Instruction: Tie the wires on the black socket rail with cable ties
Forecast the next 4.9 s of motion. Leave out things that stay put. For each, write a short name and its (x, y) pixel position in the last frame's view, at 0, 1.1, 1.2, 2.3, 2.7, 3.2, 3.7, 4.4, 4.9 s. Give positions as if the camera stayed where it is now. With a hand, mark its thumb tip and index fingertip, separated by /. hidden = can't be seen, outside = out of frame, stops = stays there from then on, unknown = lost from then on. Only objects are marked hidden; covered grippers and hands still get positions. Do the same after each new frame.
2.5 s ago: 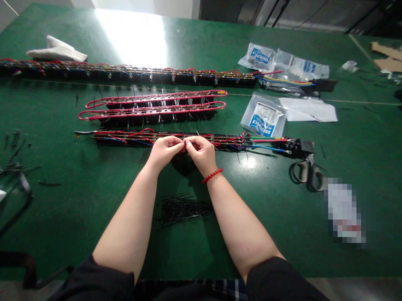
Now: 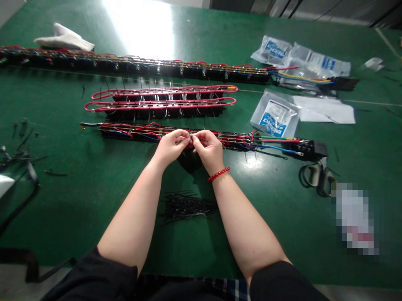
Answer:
left hand: (192, 140)/(190, 139) (194, 139)/(190, 137) (194, 139)/(191, 137) (188, 141)/(190, 142) (186, 143)/(187, 144) (189, 142)/(188, 143) (187, 141)/(187, 141) (190, 142)/(189, 144) (186, 146)/(184, 149)
right hand: (193, 137)/(192, 138) (192, 136)/(194, 138) (193, 137)/(194, 138) (197, 138)/(195, 140) (195, 138)/(195, 140) (192, 142)/(191, 138) (188, 143)/(191, 145) (189, 144)/(192, 147) (189, 143)/(192, 143)

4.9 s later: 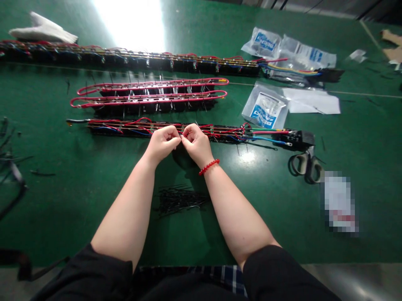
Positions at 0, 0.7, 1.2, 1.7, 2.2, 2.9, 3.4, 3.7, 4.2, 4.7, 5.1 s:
short black socket rail with coloured wires: (200, 133) (200, 133) (200, 133) (200, 133) (200, 133) (197, 136) (204, 162) (205, 171) stops
left hand: (179, 140)/(177, 142) (181, 136)/(180, 139) (183, 136)/(182, 138) (185, 139)/(184, 140) (179, 143)/(177, 148) (172, 139)/(169, 125) (184, 166)/(180, 152) (185, 176)/(181, 161) (174, 211)/(169, 185) (173, 213)/(178, 193) (171, 214)/(178, 198)
right hand: (181, 136)/(184, 137) (182, 136)/(186, 137) (183, 136)/(186, 138) (183, 136)/(186, 138) (183, 137)/(186, 138) (219, 193)/(216, 187) (224, 207)/(221, 197) (201, 223)/(208, 194) (198, 221)/(206, 193) (182, 214)/(180, 193) (197, 211)/(192, 205)

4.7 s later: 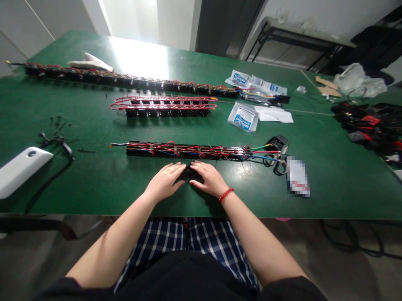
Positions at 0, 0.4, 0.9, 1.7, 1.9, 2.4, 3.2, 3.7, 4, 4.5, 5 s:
bunch of black cable ties: (188, 173) (191, 174) (191, 179) (191, 180) (191, 180) (193, 180) (189, 181) stops
black cable tie: hidden hidden hidden hidden hidden (209, 173) (204, 192) (203, 198) (205, 198) stops
left hand: (184, 180)/(187, 166) (182, 181)/(187, 170) (183, 185)/(186, 176) (185, 187)/(185, 180) (185, 187)/(185, 178) (184, 185)/(181, 181) (200, 199)/(194, 211) (202, 205)/(191, 212) (204, 206)/(191, 212) (205, 209)/(190, 214) (165, 167)/(162, 177)
right hand: (190, 182)/(188, 167) (201, 178)/(197, 174) (201, 187)/(196, 182) (200, 183)/(198, 184) (201, 182)/(200, 184) (214, 175)/(213, 175) (212, 194)/(210, 188) (206, 198)/(204, 195) (215, 191)/(215, 190) (212, 190)/(213, 189) (211, 191)/(213, 189)

